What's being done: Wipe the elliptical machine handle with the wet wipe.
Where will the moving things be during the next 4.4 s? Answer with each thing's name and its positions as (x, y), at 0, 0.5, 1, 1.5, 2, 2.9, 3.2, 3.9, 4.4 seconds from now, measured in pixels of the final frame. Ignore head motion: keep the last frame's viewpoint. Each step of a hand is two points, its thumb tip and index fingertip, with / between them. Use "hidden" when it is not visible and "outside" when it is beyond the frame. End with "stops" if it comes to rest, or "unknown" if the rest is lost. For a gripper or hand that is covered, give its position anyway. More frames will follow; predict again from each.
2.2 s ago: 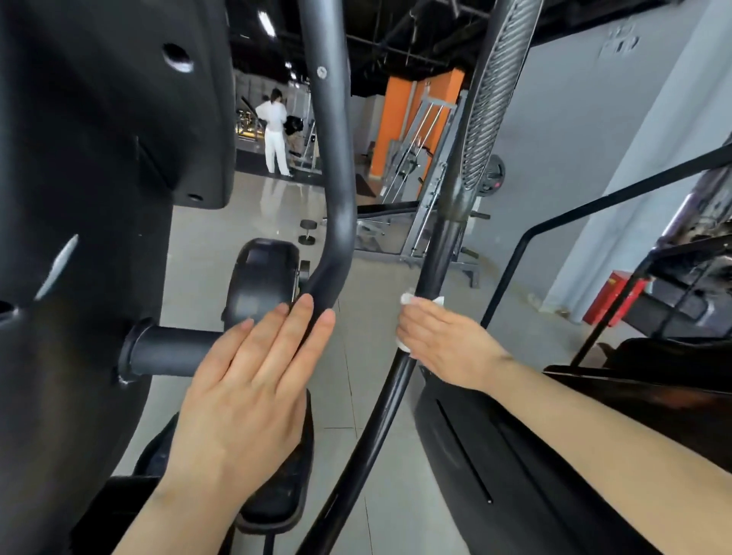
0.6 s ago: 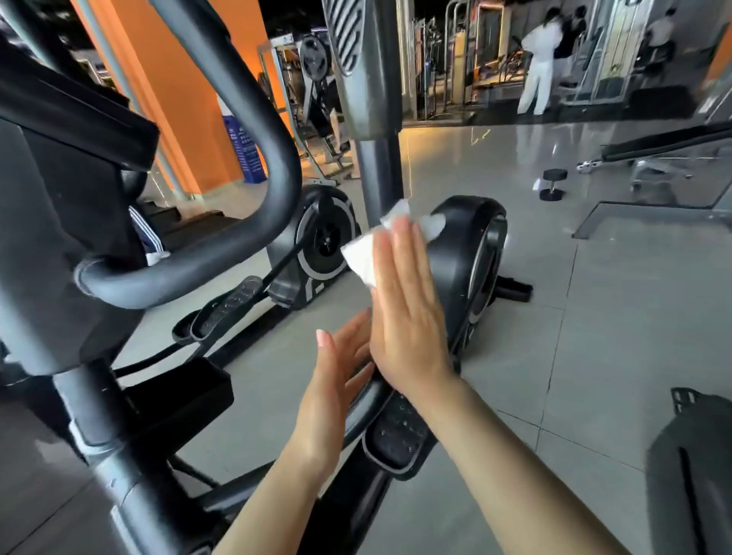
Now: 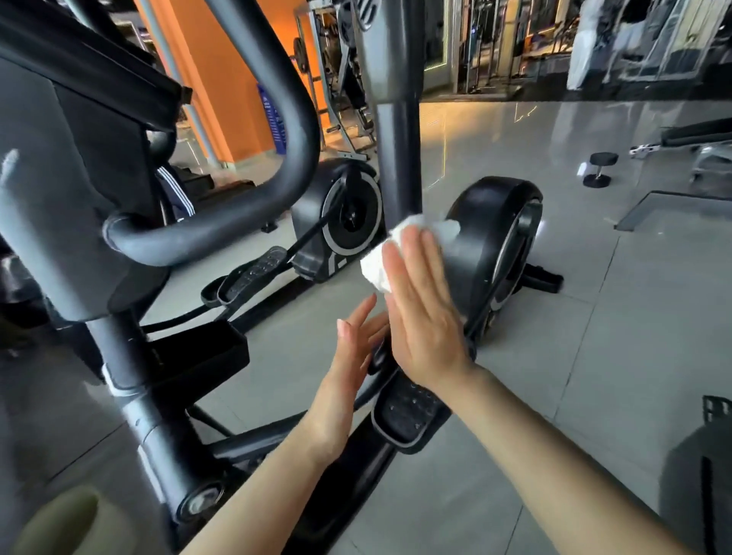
white wet wipe: (387, 256) (402, 280) (377, 352) (366, 368) (280, 433) (295, 433) (297, 431) (302, 426) (386, 264)
left hand: (346, 316)/(380, 293) (340, 376)/(359, 369) (300, 436)/(292, 417) (254, 483)/(230, 461) (201, 509)/(186, 486) (184, 507)/(187, 492) (187, 511)/(185, 493) (191, 510)/(187, 491) (319, 434)/(313, 399)
right hand: (396, 281)/(397, 238) (422, 275)/(397, 255) (391, 354)/(362, 360) (371, 365)/(359, 370) (295, 421)/(282, 418) (319, 446)/(310, 430) (223, 462)/(222, 463) (323, 415)/(309, 410) (410, 253)/(380, 262)

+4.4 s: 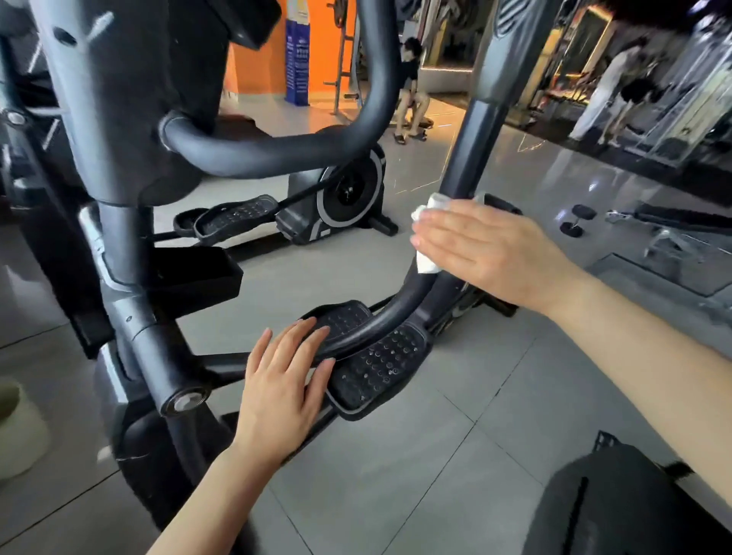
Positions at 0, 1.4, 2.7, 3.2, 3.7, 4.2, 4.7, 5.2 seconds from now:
white wet wipe: (428, 232) (427, 279) hidden hidden (363, 344) (309, 353) (349, 337) (313, 348)
left hand: (326, 358)/(322, 330) (395, 304)/(388, 302) unknown
right hand: (452, 229)/(422, 229) (432, 288)/(444, 251) unknown

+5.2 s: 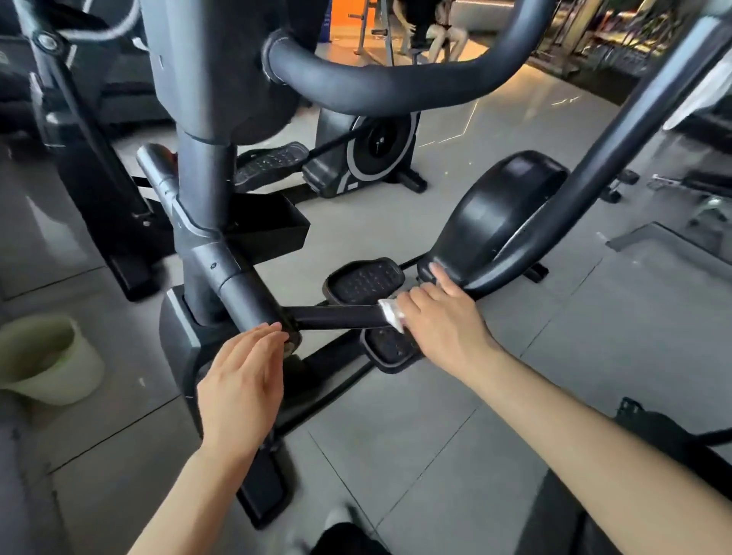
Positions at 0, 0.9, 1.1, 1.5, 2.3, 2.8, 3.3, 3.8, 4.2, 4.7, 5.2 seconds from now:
white wet wipe: (393, 312) (636, 85) (559, 196) (571, 151) (311, 317) (430, 79) (284, 51) (408, 58) (449, 49) (251, 65) (337, 52)
left hand: (271, 347)/(281, 338) (376, 135)/(399, 63) (368, 152)/(398, 99) (360, 181)/(400, 104) (296, 217)/(315, 204) (224, 100)/(216, 28) (194, 84)/outside (191, 102)/(189, 17) (199, 112)/(189, 11) (177, 113)/outside (185, 132)/(168, 38)
right hand: (429, 325)/(421, 312) (716, 72)/(723, 43) (589, 211)/(591, 171) (611, 153)/(589, 101) (335, 330)/(317, 308) (455, 104)/(445, 57) (252, 88)/(261, 90) (422, 82)/(403, 75) (440, 71)/(436, 55) (228, 109)/(229, 115) (346, 105)/(327, 88)

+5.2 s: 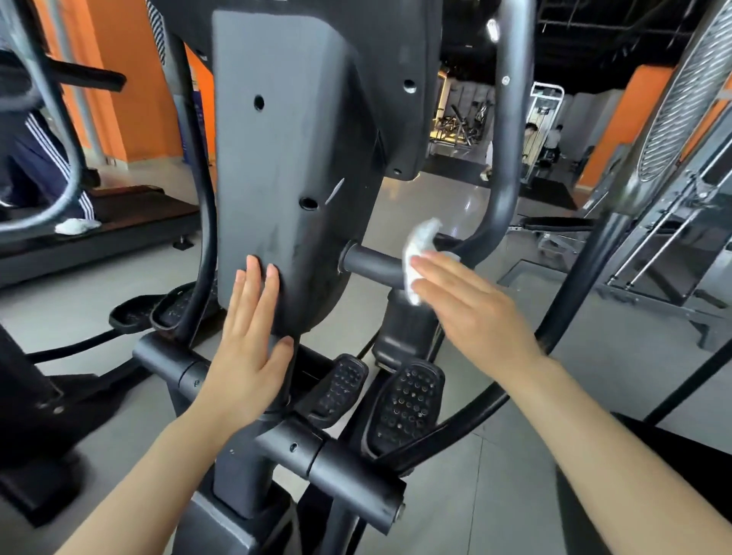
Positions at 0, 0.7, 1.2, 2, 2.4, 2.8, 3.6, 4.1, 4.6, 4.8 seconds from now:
white wet wipe: (420, 256) (348, 322) (109, 286) (89, 369) (158, 324) (155, 313) (209, 198) (182, 114) (206, 259) (187, 231)
left hand: (284, 335)/(269, 267) (258, 348)/(268, 323) (116, 284)/(110, 287) (95, 358)/(85, 356) (109, 326)/(105, 324) (105, 304)/(105, 303) (156, 201)/(153, 195) (148, 198)/(144, 193) (158, 235)/(152, 227) (154, 237)/(147, 227)
right hand: (437, 290)/(414, 279) (362, 335)/(345, 329) (113, 265)/(124, 259) (102, 358)/(89, 350) (154, 341)/(140, 324) (168, 303)/(163, 307) (211, 213)/(200, 198) (181, 122)/(186, 117) (211, 268)/(198, 262) (186, 238)/(186, 236)

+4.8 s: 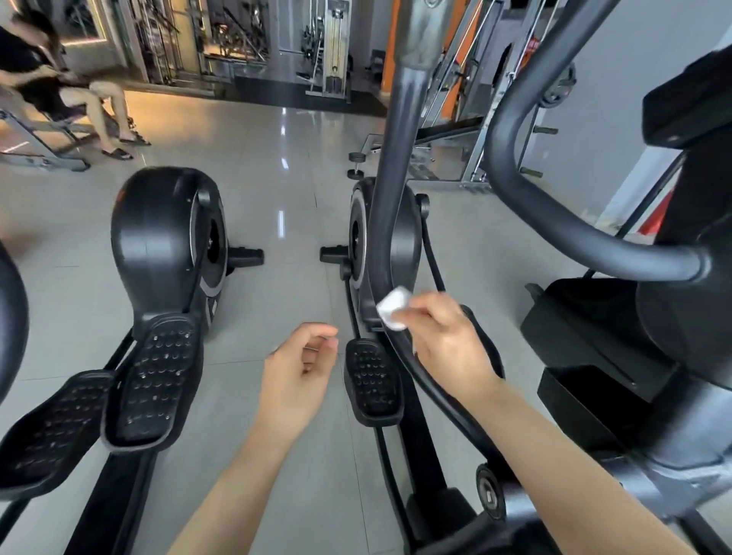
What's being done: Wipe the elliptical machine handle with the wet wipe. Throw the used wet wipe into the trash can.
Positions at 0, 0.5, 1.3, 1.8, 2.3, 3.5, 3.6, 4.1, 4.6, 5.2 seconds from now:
white wet wipe: (395, 307) (383, 294) (702, 535) outside outside hidden hidden hidden hidden hidden
left hand: (332, 343)/(340, 335) (306, 352)/(313, 345) (692, 522)/(692, 496) outside outside unknown
right hand: (414, 319)/(392, 315) (379, 332)/(374, 324) outside/(708, 536) outside outside unknown

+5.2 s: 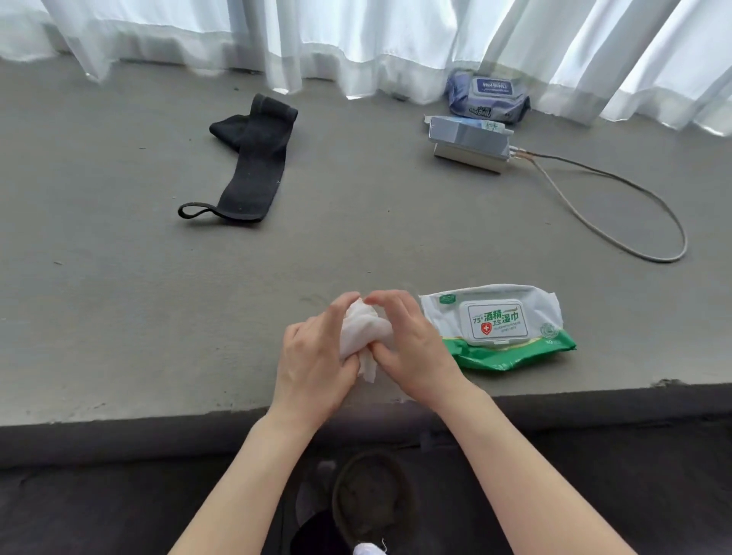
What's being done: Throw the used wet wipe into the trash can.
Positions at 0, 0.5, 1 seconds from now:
white wet wipe: (364, 332) outside outside
crumpled white wet wipe: (361, 334) outside outside
left hand: (353, 351)/(356, 296) outside outside
right hand: (378, 341)/(364, 302) outside/(447, 541) outside

